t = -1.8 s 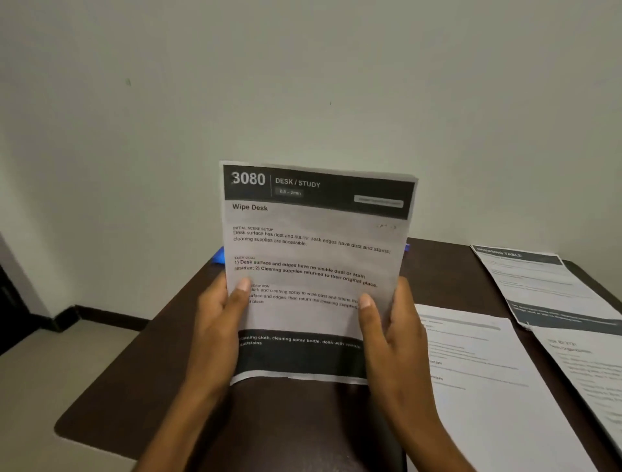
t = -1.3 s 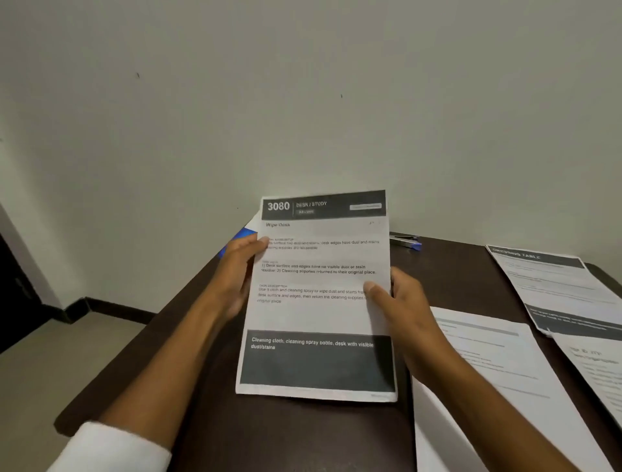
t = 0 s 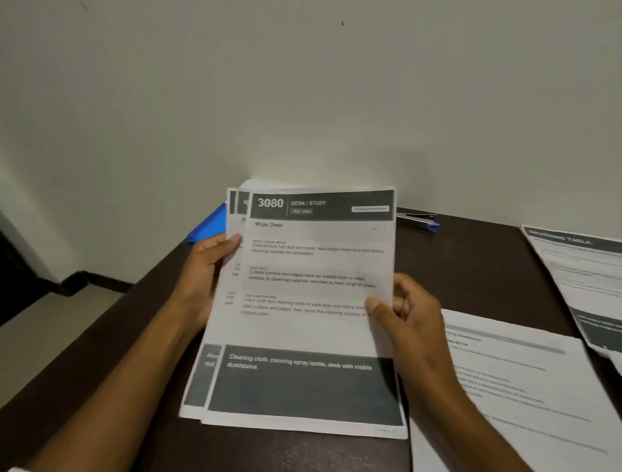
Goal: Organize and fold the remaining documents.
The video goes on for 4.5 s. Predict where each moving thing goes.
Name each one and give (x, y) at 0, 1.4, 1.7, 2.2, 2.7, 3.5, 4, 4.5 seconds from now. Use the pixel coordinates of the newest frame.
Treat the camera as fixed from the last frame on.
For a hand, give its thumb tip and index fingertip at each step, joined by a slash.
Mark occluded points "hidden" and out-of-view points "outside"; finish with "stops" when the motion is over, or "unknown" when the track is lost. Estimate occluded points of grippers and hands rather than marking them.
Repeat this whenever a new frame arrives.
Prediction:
3080 Wipe Desk printed sheet: (313, 307) (310, 300) (313, 298) (319, 298) (329, 291) (326, 293) (337, 288) (335, 287)
Kitchen printed sheet: (228, 292) (242, 274) (242, 275) (243, 283) (246, 269) (249, 270) (249, 276) (248, 279)
Dressing Table printed sheet: (231, 206) (236, 213) (236, 212) (237, 217) (235, 211) (243, 214) stops
left hand: (239, 241)/(254, 237) (243, 235)/(257, 231) (243, 234)/(258, 232) (240, 240)/(258, 236) (241, 235)/(256, 232) (246, 234)/(266, 231) (253, 243)/(267, 237) (252, 243)/(265, 237)
right hand: (373, 299)/(368, 282) (383, 302)/(376, 288) (379, 300)/(376, 287) (387, 299)/(375, 284) (400, 293)/(383, 277) (409, 286)/(383, 276) (416, 286)/(391, 281) (416, 286)/(394, 277)

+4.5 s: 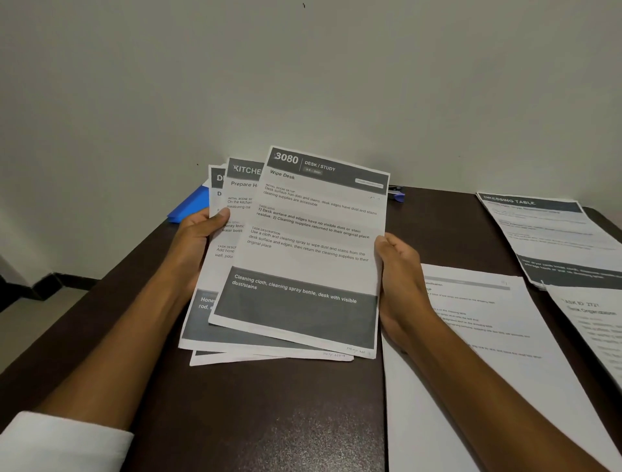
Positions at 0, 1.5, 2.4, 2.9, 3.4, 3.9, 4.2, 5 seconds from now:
3080 Wipe Desk printed sheet: (309, 248) (300, 253) (428, 210) (368, 241) hidden hidden hidden hidden
Kitchen printed sheet: (227, 248) (225, 242) (267, 236) (280, 247) (280, 248) (280, 244) (282, 244) (314, 218)
Dressing Table printed sheet: (216, 190) (221, 186) (191, 178) (202, 180) (212, 179) (205, 178) (205, 178) (228, 238)
left hand: (229, 213)/(242, 209) (230, 209)/(244, 205) (216, 208)/(225, 194) (228, 209)/(234, 198) (234, 210)/(244, 202) (230, 208)/(239, 200) (232, 211)/(241, 200) (218, 205)/(234, 200)
right hand: (380, 240)/(360, 234) (358, 247)/(352, 236) (453, 226)/(452, 212) (372, 227)/(352, 219) (360, 224)/(329, 228) (346, 250)/(341, 237) (351, 249)/(344, 238) (379, 227)/(366, 219)

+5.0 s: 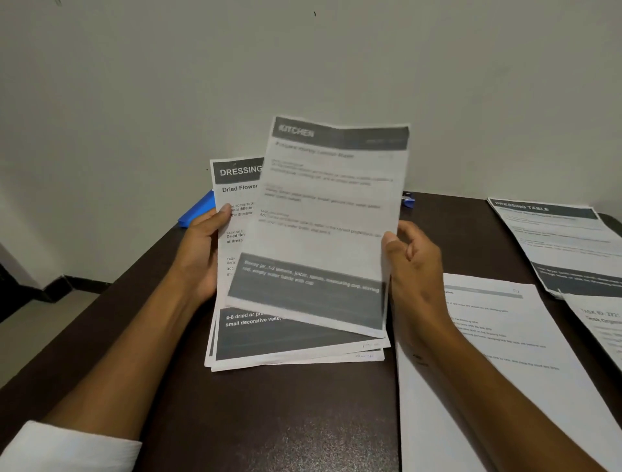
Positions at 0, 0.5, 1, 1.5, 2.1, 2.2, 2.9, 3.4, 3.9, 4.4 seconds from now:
Kitchen printed sheet: (325, 224) (467, 192) (439, 194) (422, 200) (389, 209) (389, 209) (378, 214) (374, 216) (355, 225) (342, 232)
Dressing Table printed sheet: (238, 243) (291, 252) (290, 250) (290, 253) (281, 257) (281, 257) (271, 258) (266, 258) (255, 259) (244, 260)
right hand: (391, 233)/(377, 225) (494, 234)/(487, 225) (474, 233)/(466, 220) (463, 230)/(452, 218) (452, 226)/(437, 216) (452, 226)/(436, 215) (444, 228)/(428, 219) (440, 229)/(425, 218) (420, 237)/(406, 222) (407, 236)/(393, 223)

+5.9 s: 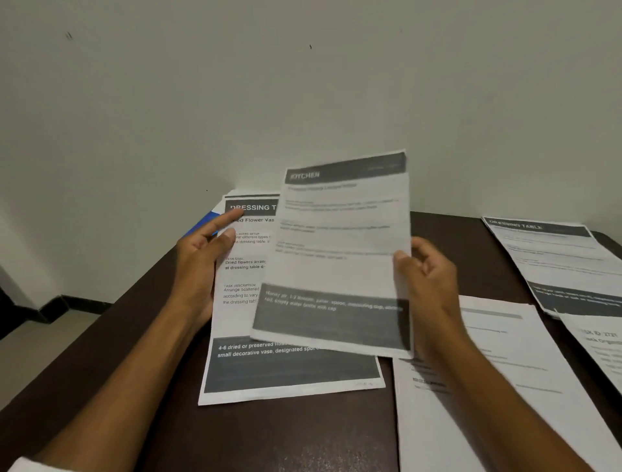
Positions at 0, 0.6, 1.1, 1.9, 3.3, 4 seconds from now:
3080 Wipe Desk printed sheet: hidden hidden hidden (263, 178) (265, 128) hidden
Kitchen printed sheet: (338, 253) (281, 292) (285, 297) (271, 292) (276, 301) (263, 248)
Dressing Table printed sheet: (245, 297) (347, 219) (356, 243) (387, 234) (281, 152) hidden
left hand: (234, 232)/(241, 214) (228, 231)/(238, 222) (233, 233)/(242, 225) (225, 238)/(229, 227) (224, 250)/(231, 244) (183, 233)/(197, 220)
right hand: (401, 252)/(390, 244) (370, 253)/(350, 250) (361, 263)/(357, 267) (443, 240)/(426, 246) (344, 280)/(340, 265) (346, 266)/(338, 242)

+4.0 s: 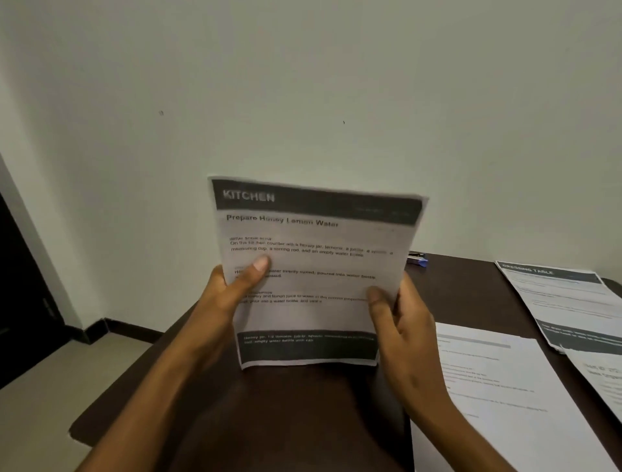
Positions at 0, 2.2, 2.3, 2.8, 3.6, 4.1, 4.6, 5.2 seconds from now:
3080 Wipe Desk printed sheet: hidden hidden hidden hidden (317, 299) (333, 284) hidden hidden
Kitchen printed sheet: (315, 274) (290, 374) (288, 374) (291, 364) (280, 375) (287, 363) (296, 352) (326, 273)
Dressing Table printed sheet: hidden (327, 294) (328, 294) (341, 289) hidden hidden hidden hidden
left hand: (265, 260)/(264, 253) (265, 285)/(275, 270) (258, 291)/(271, 274) (261, 290)/(274, 263) (268, 278)/(268, 275) (258, 295)/(271, 270) (259, 282)/(267, 264) (265, 287)/(279, 267)
right hand: (376, 290)/(369, 273) (349, 324)/(345, 306) (351, 322)/(362, 306) (351, 330)/(362, 326) (334, 322)/(322, 321) (347, 327)/(346, 316) (343, 326)/(337, 306) (386, 304)/(379, 292)

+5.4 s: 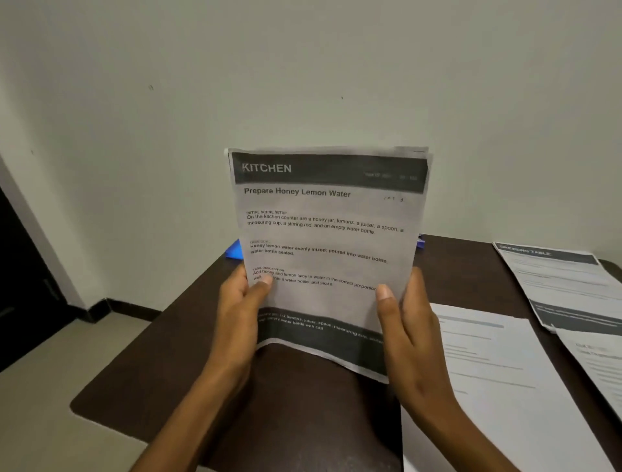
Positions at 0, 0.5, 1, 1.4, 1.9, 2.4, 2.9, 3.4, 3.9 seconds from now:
Kitchen printed sheet: (327, 261) (284, 320) (255, 364) (252, 358) (232, 350) stops
stack of plain white text documents: (496, 384) (496, 384) (496, 384) (496, 384) (496, 384) (461, 400) (455, 376) (492, 272) (482, 348)
left hand: (264, 274)/(280, 259) (225, 297)/(238, 293) (186, 326)/(205, 317) (189, 324)/(205, 324) (357, 337)/(357, 334) (395, 354)/(400, 372) (392, 334)/(405, 329) (426, 268)/(455, 267) (430, 311)/(447, 317)
right hand: (385, 288)/(379, 274) (348, 322)/(352, 301) (324, 344)/(324, 335) (309, 343)/(318, 331) (508, 345)/(511, 331) (568, 397)/(561, 373) (568, 397)/(576, 353) outside (610, 346)/(597, 357)

